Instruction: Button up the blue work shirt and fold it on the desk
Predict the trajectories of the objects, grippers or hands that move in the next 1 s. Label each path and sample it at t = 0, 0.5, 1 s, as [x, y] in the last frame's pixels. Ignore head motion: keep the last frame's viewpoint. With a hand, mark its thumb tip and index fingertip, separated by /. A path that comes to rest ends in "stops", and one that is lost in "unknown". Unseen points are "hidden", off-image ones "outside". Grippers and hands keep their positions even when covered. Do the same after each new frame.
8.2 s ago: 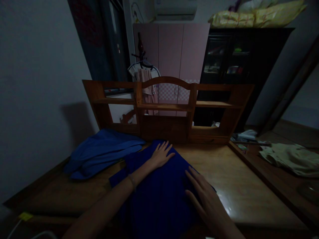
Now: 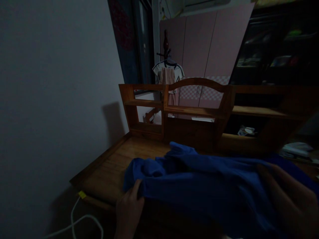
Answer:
blue work shirt with neon stripe: [204, 185] [217, 187] [195, 165]
left hand: [135, 196]/[139, 181] [143, 186]/[146, 173] [155, 147]/[140, 130]

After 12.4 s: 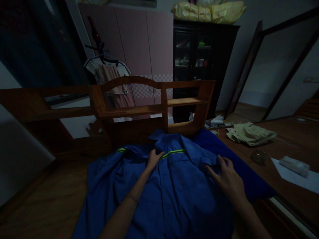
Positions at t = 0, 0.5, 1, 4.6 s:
blue work shirt with neon stripe: [162, 189] [162, 187] [158, 187] [153, 195]
left hand: [165, 152]/[162, 148] [155, 145]/[155, 144] [150, 151]/[148, 145] [130, 224]/[138, 213]
right hand: [212, 168]/[217, 159] [224, 136]/[221, 141] [184, 143]/[181, 134] [144, 153]/[145, 157]

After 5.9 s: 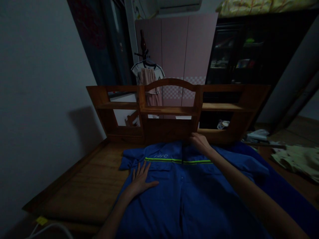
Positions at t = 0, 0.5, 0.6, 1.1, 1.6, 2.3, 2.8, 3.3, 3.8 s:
blue work shirt with neon stripe: [182, 191] [183, 191] [182, 189] [182, 180] [184, 177] [185, 178] stops
left hand: [156, 182]/[150, 163] [180, 159]/[180, 157] [182, 160]/[181, 157] [181, 159]/[181, 157] [180, 156]/[182, 155] [181, 157]/[184, 156] [182, 157]/[184, 156] [184, 156]/[184, 157] [182, 157]/[181, 159]
right hand: [193, 143]/[190, 142] [191, 160]/[187, 160] [191, 161]/[186, 161] [188, 158]/[185, 157] stops

